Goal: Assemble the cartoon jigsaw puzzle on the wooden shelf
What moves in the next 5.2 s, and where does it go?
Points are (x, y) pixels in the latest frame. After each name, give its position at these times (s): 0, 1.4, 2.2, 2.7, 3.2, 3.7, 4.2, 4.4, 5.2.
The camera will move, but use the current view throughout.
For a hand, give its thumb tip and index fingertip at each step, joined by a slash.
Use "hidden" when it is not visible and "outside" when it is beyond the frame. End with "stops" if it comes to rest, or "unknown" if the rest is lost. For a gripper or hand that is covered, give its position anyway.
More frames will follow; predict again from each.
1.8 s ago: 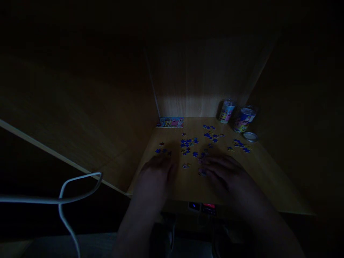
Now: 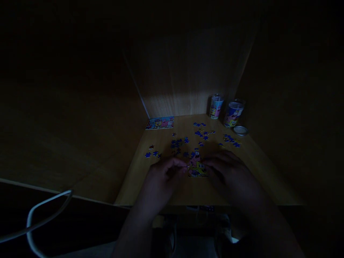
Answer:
left hand: (183, 169)/(186, 170) (187, 172)/(196, 171) (189, 174)/(198, 168) (195, 173)/(199, 173) (196, 173)/(197, 172) (196, 174)/(198, 171) (179, 174)/(194, 169) stops
right hand: (208, 167)/(200, 166) (207, 170)/(198, 168) (206, 170)/(200, 170) (206, 170)/(200, 170) (206, 170)/(200, 171) (206, 170)/(200, 171) (205, 170)/(198, 170) (197, 174)/(188, 173) (201, 176)/(185, 174)

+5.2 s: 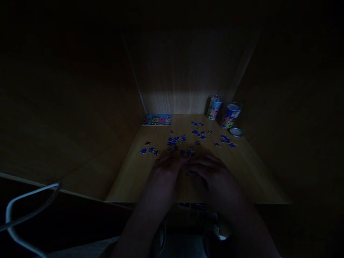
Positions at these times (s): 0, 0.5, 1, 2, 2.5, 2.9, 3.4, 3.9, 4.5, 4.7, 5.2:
dark blue puzzle piece: hidden hidden hidden hidden (172, 152) (172, 155) (172, 159) (172, 163) (174, 165) (177, 168) (176, 165)
left hand: (173, 173)/(189, 166) (175, 171)/(189, 166) (175, 170)/(188, 164) (170, 167)/(172, 168) (158, 157)/(155, 158) (173, 165)/(175, 153) (180, 171)/(181, 153) (165, 163)/(175, 159) (173, 168)/(175, 166) stops

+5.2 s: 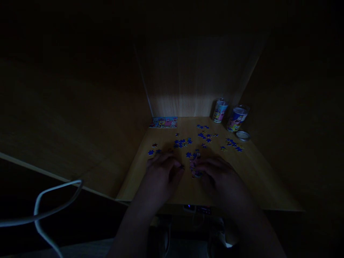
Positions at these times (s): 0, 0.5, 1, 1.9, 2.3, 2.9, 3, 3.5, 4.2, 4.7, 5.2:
dark red puzzle piece: hidden hidden (162, 156) (177, 178) (181, 178) (190, 175) stops
left hand: (180, 169)/(181, 169) (158, 155)/(159, 146) (140, 167)/(146, 165) (169, 174)/(179, 177) (180, 179)/(181, 180) (187, 177)/(191, 177) (189, 177)/(193, 177) (191, 180)/(195, 182) (175, 168)/(178, 167) (180, 177)/(182, 174) (181, 172)/(185, 170)

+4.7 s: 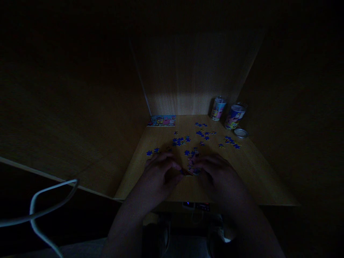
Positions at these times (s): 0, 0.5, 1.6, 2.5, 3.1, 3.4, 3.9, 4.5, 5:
dark brown and blue puzzle piece: hidden hidden (160, 165) (181, 165) stops
blue-backed pink puzzle piece: (169, 149) (169, 149) (169, 149) (169, 149) (169, 149) (169, 149) (173, 160) (176, 165) (174, 164)
left hand: (178, 175)/(181, 172) (179, 170)/(183, 168) (156, 168)/(158, 168) (177, 166)/(184, 167) (162, 165)/(175, 158) (149, 165)/(160, 151) (167, 160)/(174, 156) (168, 165)/(171, 164) (170, 165)/(173, 164)

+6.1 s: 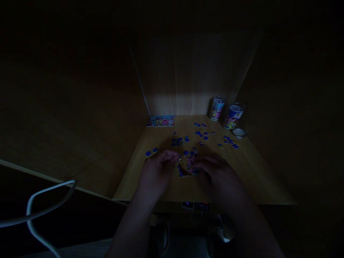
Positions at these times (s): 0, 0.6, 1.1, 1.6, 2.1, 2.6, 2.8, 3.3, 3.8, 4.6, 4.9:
small blue and pink puzzle piece: (175, 133) (175, 133) (175, 133) (175, 133) (175, 133) (175, 133) (175, 133) (175, 133) (170, 134) (187, 136) (183, 132)
left hand: (177, 157)/(180, 157) (177, 159)/(182, 159) (178, 160)/(181, 160) (172, 163)/(182, 163) (169, 166)/(181, 162) (183, 173)/(193, 174) (180, 169)/(188, 170) (181, 172)/(191, 171) (180, 172)/(187, 172) (175, 171)/(182, 169) (176, 171)/(184, 169)
right hand: (201, 170)/(189, 169) (201, 170)/(190, 169) (200, 169)/(190, 169) (201, 170)/(190, 169) (202, 170)/(190, 169) (201, 171)/(189, 170) (201, 170)/(189, 169) (203, 166)/(192, 162) (180, 135)/(169, 136) (191, 135)/(187, 136) (184, 133)/(185, 132)

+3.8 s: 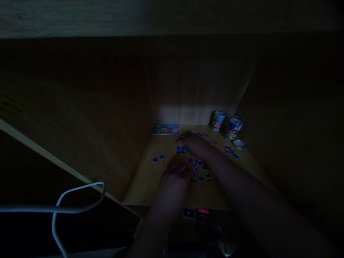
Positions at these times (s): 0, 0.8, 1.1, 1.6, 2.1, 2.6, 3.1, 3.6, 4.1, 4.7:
small blue and pink puzzle piece: (176, 141) (191, 143) (188, 140) (187, 157) (188, 164) (188, 165) stops
right hand: (185, 143)/(174, 143) (195, 143)/(191, 144) (189, 141)/(190, 141) (190, 161)/(187, 158) (190, 166)/(188, 166) (191, 167)/(188, 167) (189, 167)/(190, 167) (193, 172)/(191, 168) (191, 169)/(193, 169) (192, 168)/(191, 168)

